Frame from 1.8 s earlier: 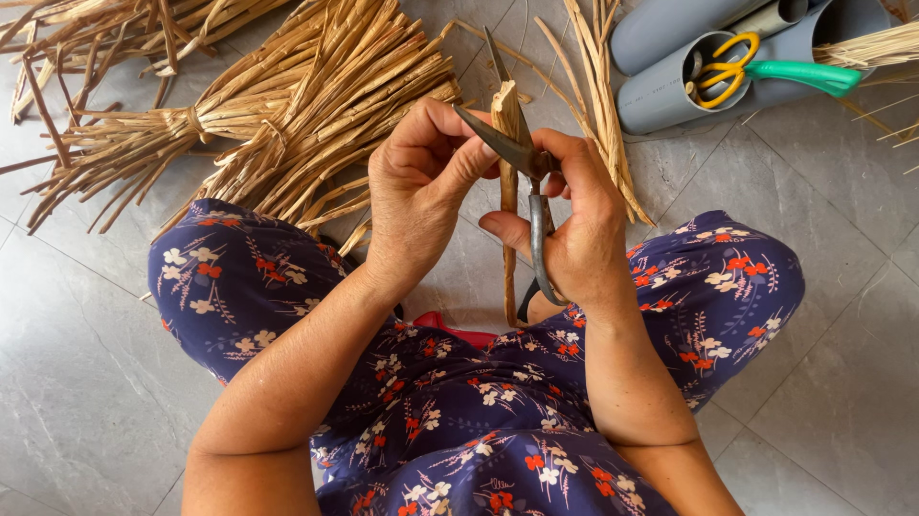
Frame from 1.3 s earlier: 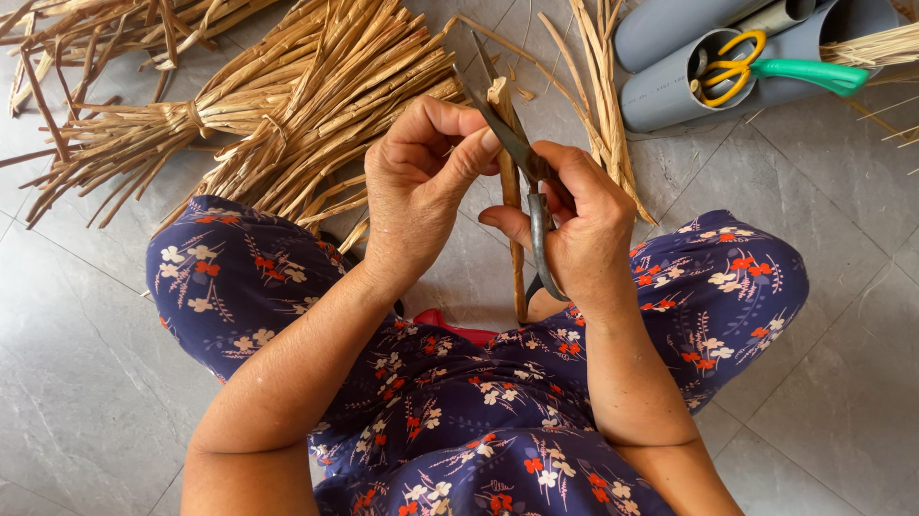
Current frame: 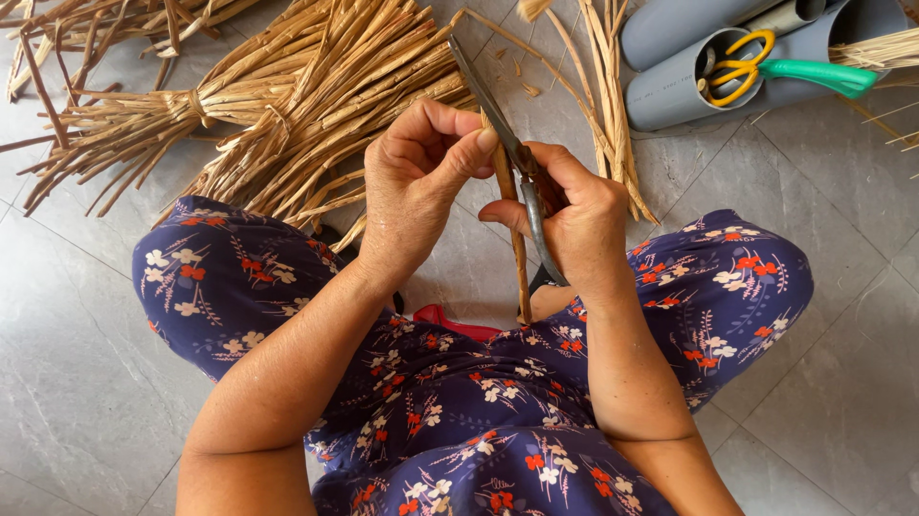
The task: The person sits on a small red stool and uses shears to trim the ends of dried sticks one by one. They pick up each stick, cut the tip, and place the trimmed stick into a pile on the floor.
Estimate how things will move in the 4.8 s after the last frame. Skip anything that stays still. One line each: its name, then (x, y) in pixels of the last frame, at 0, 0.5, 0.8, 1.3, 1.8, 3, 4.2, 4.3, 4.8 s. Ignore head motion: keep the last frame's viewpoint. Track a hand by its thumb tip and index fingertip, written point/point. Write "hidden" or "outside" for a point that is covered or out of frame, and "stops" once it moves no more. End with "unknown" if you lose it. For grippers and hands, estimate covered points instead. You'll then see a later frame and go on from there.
large metal shears: (523, 163) (597, 136) (549, 153) (665, 174) (652, 157) (649, 160) (626, 184) (623, 178) (554, 203)
dried stick: (513, 215) (515, 206) (524, 210) (571, 172) (642, 147) hidden hidden hidden hidden
dried stick: hidden hidden hidden hidden hidden (462, 149) (527, 221) (536, 219) (528, 225)
left hand: (484, 134)/(482, 130) (499, 121)/(509, 95) (530, 151)/(538, 128) (609, 314)/(640, 309) (447, 96)/(452, 93) (446, 167)/(451, 166) (540, 195)/(534, 163) (525, 190)/(527, 154) (509, 188)/(507, 152)
right hand: (480, 210)/(512, 147) (556, 165)/(557, 149) (546, 187)/(517, 181) (613, 232)/(614, 203) (642, 177)/(657, 154) (603, 170)/(634, 135) (545, 222)/(599, 161) (550, 230)/(597, 159) (497, 257)/(548, 170)

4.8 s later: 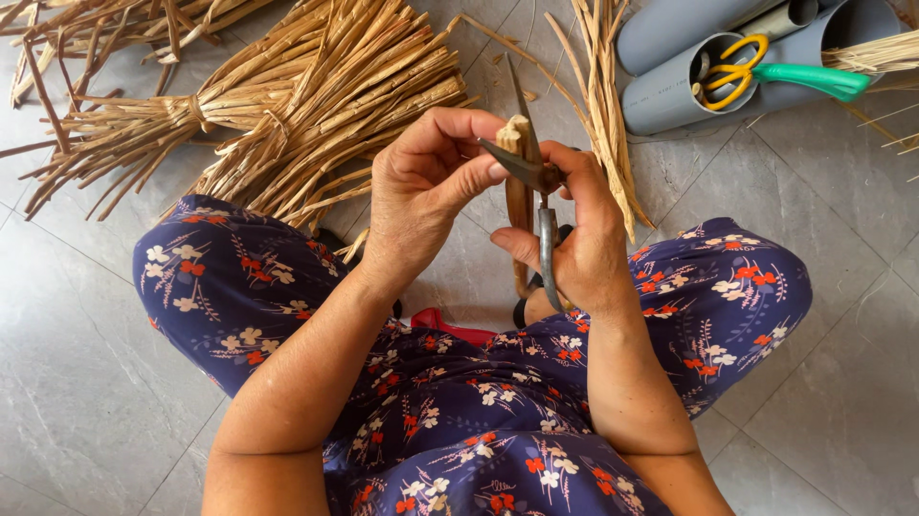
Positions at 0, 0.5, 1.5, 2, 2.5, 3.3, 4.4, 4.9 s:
large metal shears: (544, 183) (542, 188) (539, 188) (553, 181) (462, 144) (459, 132) (673, 216) (612, 227)
dried stick: (517, 204) (509, 220) (505, 226) (503, 216) (461, 174) (452, 135) (680, 169) (619, 167)
left hand: (498, 165)/(495, 129) (491, 163)/(487, 144) (499, 162)/(495, 151) (497, 156)/(496, 143) (476, 180)/(464, 172) outside (446, 176)/(442, 161) (445, 240)/(444, 197)
right hand: (488, 239)/(537, 149) (487, 241)/(534, 155) (488, 235)/(528, 165) (507, 222)/(529, 174) (440, 182)/(467, 137) (442, 168)/(445, 168) (706, 188)/(700, 184) (646, 194)/(624, 193)

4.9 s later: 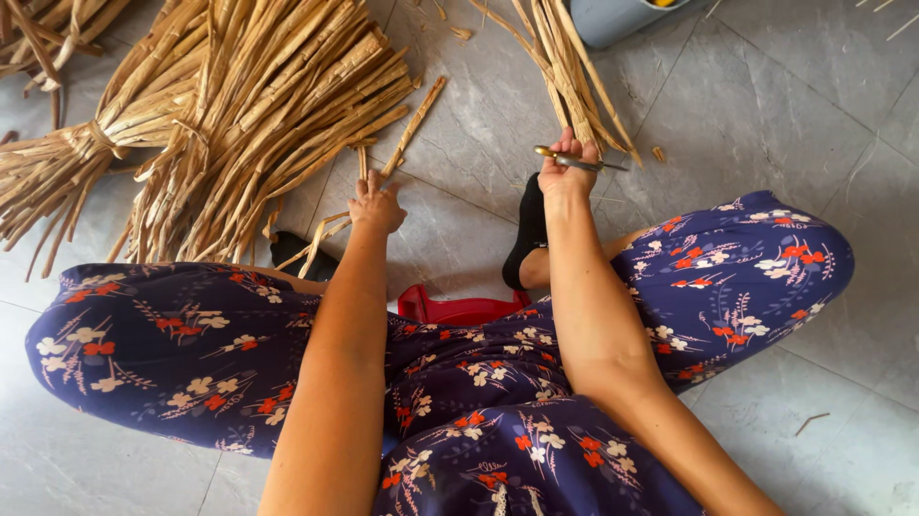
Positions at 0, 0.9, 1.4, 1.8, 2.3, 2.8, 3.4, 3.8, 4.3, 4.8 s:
large metal shears: (577, 161) (606, 36) (557, 65) (497, 149) (498, 153) (498, 159) (503, 157) (505, 157) (500, 150) (535, 83)
dried stick: (385, 172) (474, 170) (486, 119) (445, 155) (459, 189) (464, 197) (474, 207) (483, 208) (482, 206) (469, 181)
left hand: (410, 213)/(398, 168) (468, 198)/(460, 184) (447, 145)/(441, 98) (433, 120)/(404, 66) (434, 167)/(426, 129) (443, 173)/(437, 156) (448, 169)/(444, 144) (458, 173)/(454, 148) (454, 165)/(448, 135) (540, 284)/(563, 260)
right hand: (606, 116)/(582, 121) (519, 106)/(536, 33) (467, 132)/(491, 58) (435, 181)/(458, 102) (446, 247)/(480, 92) (438, 252)/(478, 101) (451, 237)/(491, 120) (450, 246)/(493, 116) (458, 231)/(481, 130) (513, 158)/(488, 127)

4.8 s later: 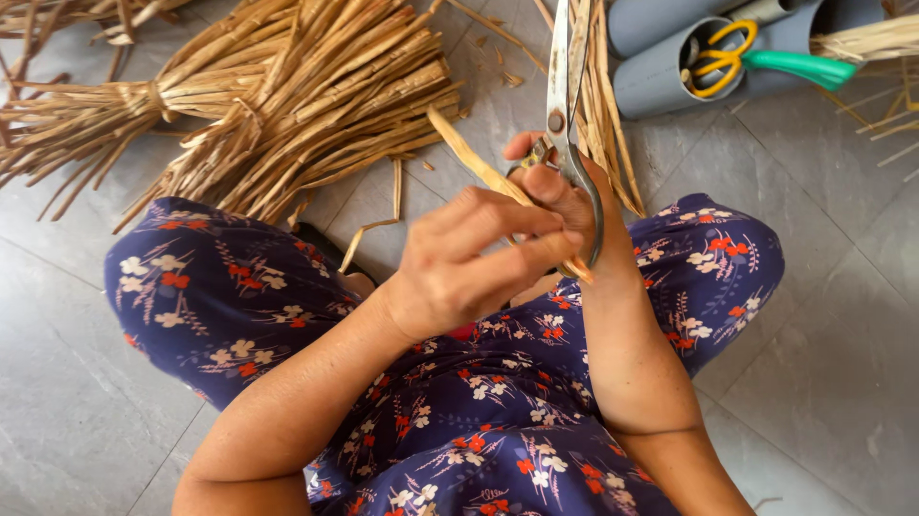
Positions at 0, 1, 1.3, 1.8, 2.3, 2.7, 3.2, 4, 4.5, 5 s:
large metal shears: (559, 125) (680, 126) (645, 130) (613, 123) (697, 124) (632, 145) (605, 161) (536, 178) stops
dried stick: hidden hidden hidden (400, 129) (525, 194) (528, 219) (531, 210) (511, 201) (512, 209) (512, 211)
right hand: (535, 172)/(517, 150) (644, 152)/(675, 121) (610, 149)/(636, 118) (575, 144)/(602, 108) (619, 161)/(650, 112) (553, 171)/(598, 123) (537, 197)/(578, 131) (486, 248)/(537, 157) (485, 241)/(531, 166) (481, 240)/(526, 162)

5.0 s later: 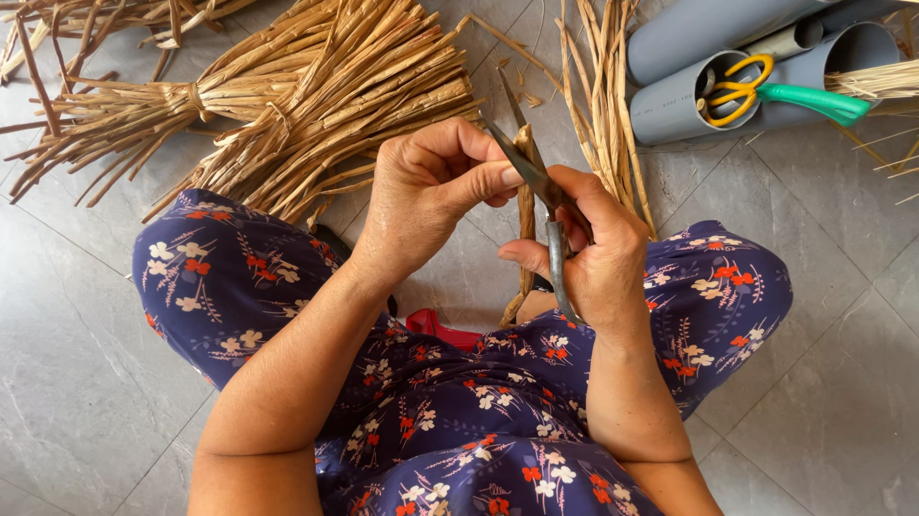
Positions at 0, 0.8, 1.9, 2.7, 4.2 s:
large metal shears: (549, 192) (529, 187) (585, 146) (661, 152) (631, 157)
dried stick: (527, 222) (503, 219) (530, 167) hidden hidden
left hand: (512, 170)/(506, 170) (489, 155)/(484, 155) (575, 286)/(586, 272) (431, 100)/(428, 95) (548, 192)/(540, 165)
right hand: (494, 250)/(542, 176) (490, 234)/(521, 174) (557, 194)/(553, 170) (637, 176)/(661, 152) (564, 176)/(611, 138)

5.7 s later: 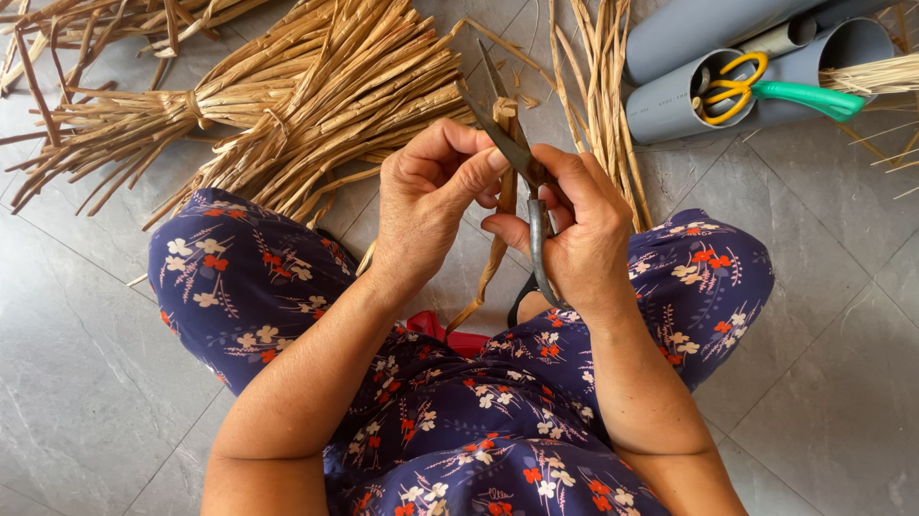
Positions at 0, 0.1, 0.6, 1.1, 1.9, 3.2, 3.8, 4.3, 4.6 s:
large metal shears: (531, 172) (531, 173) (531, 172) (522, 171) (582, 133) (631, 163) (632, 134) (707, 157) hidden
dried stick: (503, 222) (501, 223) (503, 224) (492, 228) (496, 139) hidden hidden hidden hidden
dried stick: hidden hidden hidden hidden (397, 167) (385, 171) (476, 146) (598, 169) (580, 180)
left hand: (497, 155)/(497, 156) (496, 156)/(497, 158) (497, 159)/(502, 156) (485, 154)/(492, 147) (557, 260)/(582, 251) (385, 189)/(384, 169) (468, 148)/(470, 144) (652, 139)/(650, 120) (669, 145)/(663, 119)
right hand: (480, 220)/(528, 153) (479, 222)/(525, 155) (478, 222)/(523, 153) (480, 217)/(510, 158) (545, 182)/(547, 153) (591, 178)/(615, 147) (590, 135)/(620, 105) (733, 109)/(731, 105) unknown

